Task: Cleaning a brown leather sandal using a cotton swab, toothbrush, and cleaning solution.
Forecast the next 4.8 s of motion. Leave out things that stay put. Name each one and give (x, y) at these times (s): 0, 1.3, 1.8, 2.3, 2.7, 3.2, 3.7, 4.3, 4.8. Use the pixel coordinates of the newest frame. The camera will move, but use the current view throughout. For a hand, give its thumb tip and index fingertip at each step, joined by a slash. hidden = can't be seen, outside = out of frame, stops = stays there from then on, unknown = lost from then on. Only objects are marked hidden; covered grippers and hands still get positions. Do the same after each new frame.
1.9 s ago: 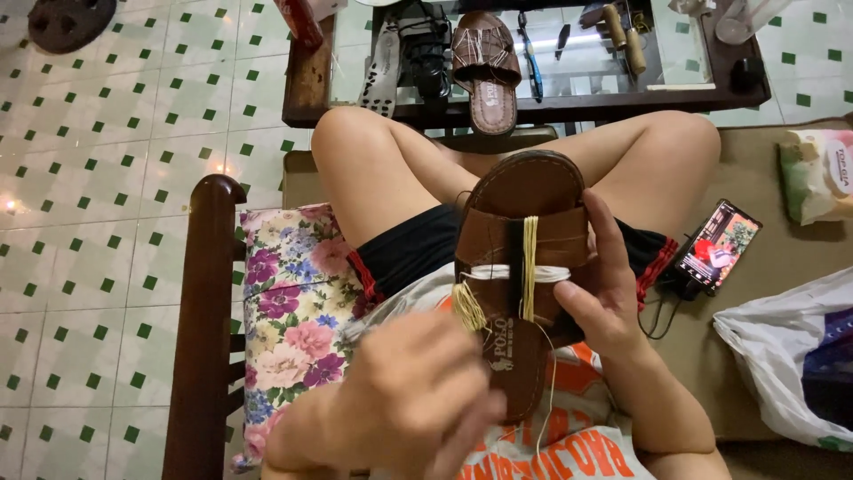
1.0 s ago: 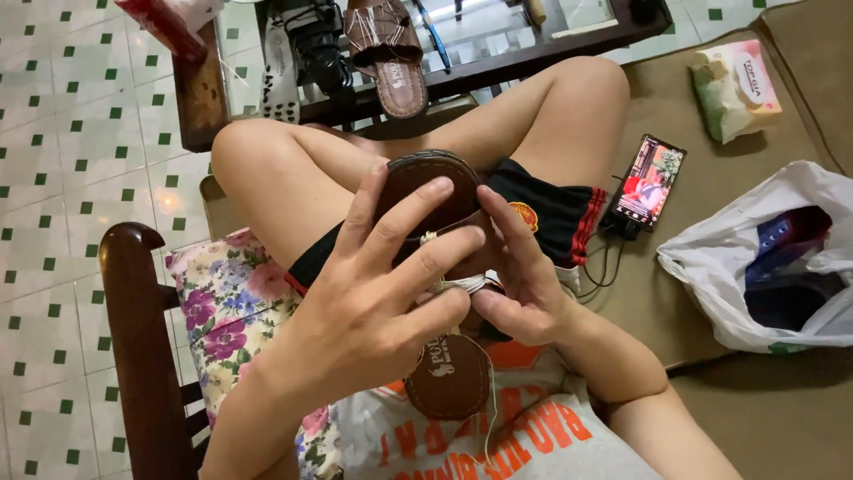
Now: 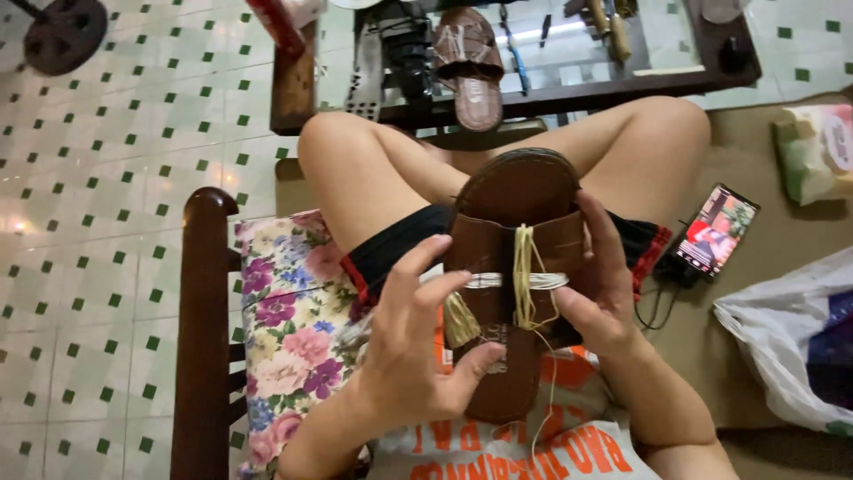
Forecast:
brown leather sandal with yellow and white threads: (513, 283) (504, 280) (504, 276) (506, 286) (508, 290) (513, 295) (514, 289) (500, 293) (473, 286)
left hand: (499, 341)/(465, 279) (187, 469)/(184, 474) unknown
right hand: (562, 287)/(582, 194) (549, 276)/(568, 185) (548, 274)/(570, 182) (557, 292)/(579, 196) (563, 299)/(588, 201) (558, 307)/(584, 210) (557, 302)/(582, 207) (541, 291)/(559, 198) (477, 313)/(472, 332)

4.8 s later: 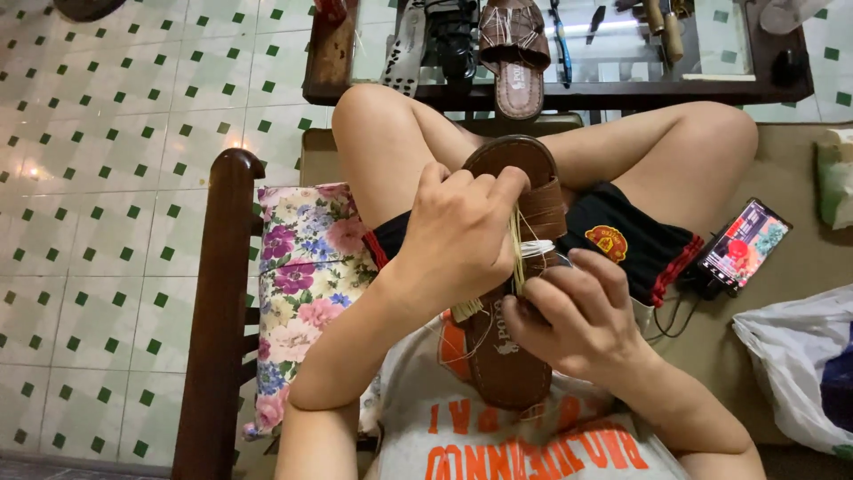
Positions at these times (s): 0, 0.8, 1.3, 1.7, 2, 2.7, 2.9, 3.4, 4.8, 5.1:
brown leather sandal with yellow and white threads: (514, 267) (507, 267) (523, 274) (536, 277) (554, 279) (578, 288) (585, 291) (600, 290) (613, 269) (623, 275)
left hand: (490, 227)/(512, 191) (473, 222)/(502, 186) (500, 220)/(534, 208) (520, 250)/(533, 244) (517, 239)/(526, 238) (559, 285)/(553, 266) (566, 302)/(549, 290) (582, 300)/(569, 293) (581, 267)/(572, 282) (590, 275)/(582, 288)
right hand: (516, 294)/(509, 312) (630, 372)/(629, 356) (552, 248)/(539, 195) (570, 245)/(565, 242) (591, 264)/(585, 261) (580, 307)/(573, 282) (606, 295)/(586, 278) (627, 297)/(598, 282) (805, 253)/outside outside

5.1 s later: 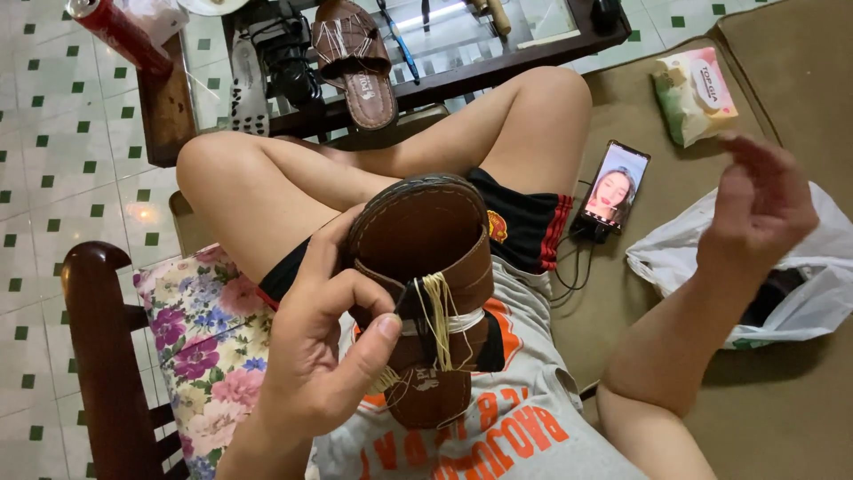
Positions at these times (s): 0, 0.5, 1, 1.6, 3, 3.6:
brown leather sandal with yellow and white threads: (426, 300) (425, 306) (422, 298) (430, 293) (443, 325) (450, 337)
left hand: (387, 314)/(395, 323) (386, 328)/(395, 334) (386, 318)/(394, 325) (393, 309)/(401, 321) (418, 328)/(410, 293) (436, 340)/(408, 335)
right hand: (734, 172)/(730, 142) (684, 261)/(664, 247) (638, 194)/(639, 164) (675, 183)/(695, 146) (456, 312)/(430, 280) (456, 330)/(436, 304)

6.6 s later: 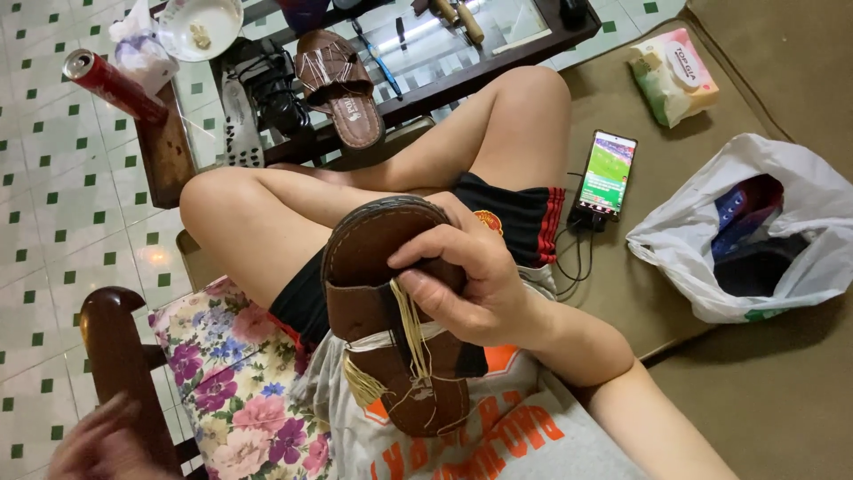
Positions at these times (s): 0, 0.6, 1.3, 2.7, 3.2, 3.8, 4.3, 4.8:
brown leather sandal with yellow and white threads: (403, 317) (432, 316) (419, 318) (418, 323) (411, 321) (412, 324) (400, 320) (429, 318)
left hand: (109, 432)/(138, 408) (418, 311)/(408, 289) (375, 307)/(368, 299) (324, 313)/(378, 313) (10, 454)/(43, 419) outside (284, 352)/(240, 313) (369, 307)/(353, 262)
right hand: (410, 271)/(393, 260) (437, 294)/(424, 275) (432, 290)/(419, 274) (433, 282)/(421, 271) (429, 265)/(417, 260) (433, 267)/(425, 261) (418, 278)/(406, 271) (446, 285)/(437, 277)

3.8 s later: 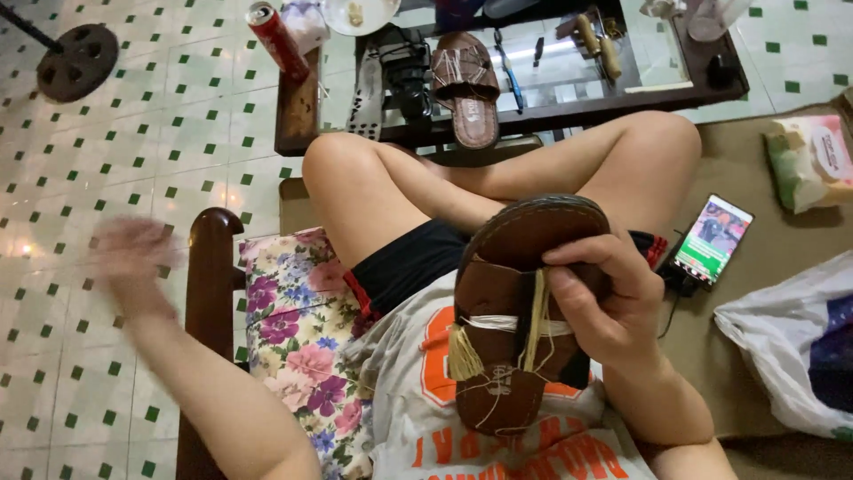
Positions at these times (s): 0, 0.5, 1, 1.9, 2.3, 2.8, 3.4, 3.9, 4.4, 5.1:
brown leather sandal with yellow and white threads: (522, 313) (525, 304) (557, 310) (534, 309) (522, 318) (514, 341) (558, 317) (555, 312) (545, 316) (533, 324)
left hand: (101, 246)/(130, 228) (409, 302)/(377, 257) (504, 283)/(500, 239) (460, 271)/(430, 295) (511, 243)/(507, 254) (581, 203)/(563, 252) (548, 309)/(560, 282) (577, 330)/(565, 284) (564, 322)/(545, 290) (526, 346)/(529, 319)
right hand: (558, 266)/(552, 259) (551, 271)/(541, 261) (579, 284)/(574, 274) (562, 276)/(553, 266) (554, 288)/(541, 271) (538, 273)/(589, 291) (566, 273)/(556, 276) (598, 255)/(577, 253) (566, 266)/(550, 255) (559, 264)/(554, 251)

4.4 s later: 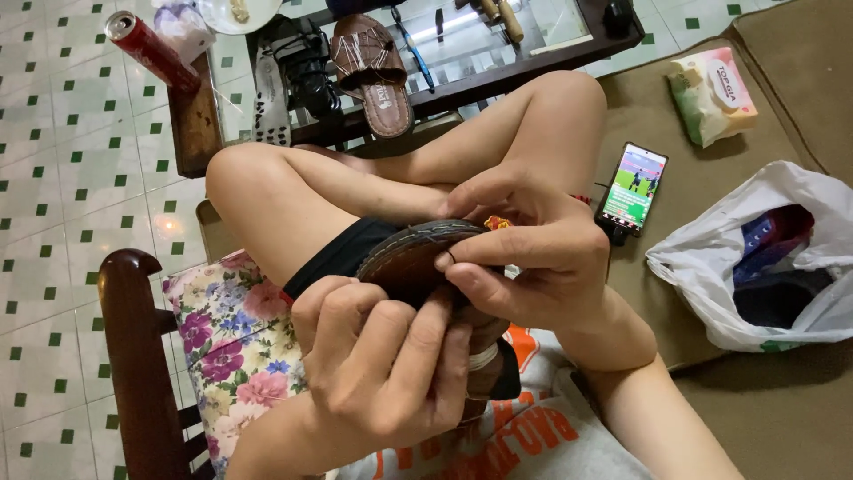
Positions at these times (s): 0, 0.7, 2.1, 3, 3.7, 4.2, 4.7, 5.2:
brown leather sandal with yellow and white threads: (443, 323) (435, 332) (412, 311) (409, 325) (426, 311) (430, 305) (429, 302) (444, 321)
left hand: (456, 329)/(443, 294) (419, 363)/(428, 328) (398, 382)/(386, 356) (380, 389)/(381, 395) (220, 395)/(220, 421) outside unknown
right hand: (457, 266)/(444, 255) (456, 262)/(453, 247) (436, 208)/(430, 234) (455, 223)/(448, 237) (463, 217)/(462, 238) (463, 212)/(460, 228) (467, 207)/(467, 229) (493, 236)/(500, 260)

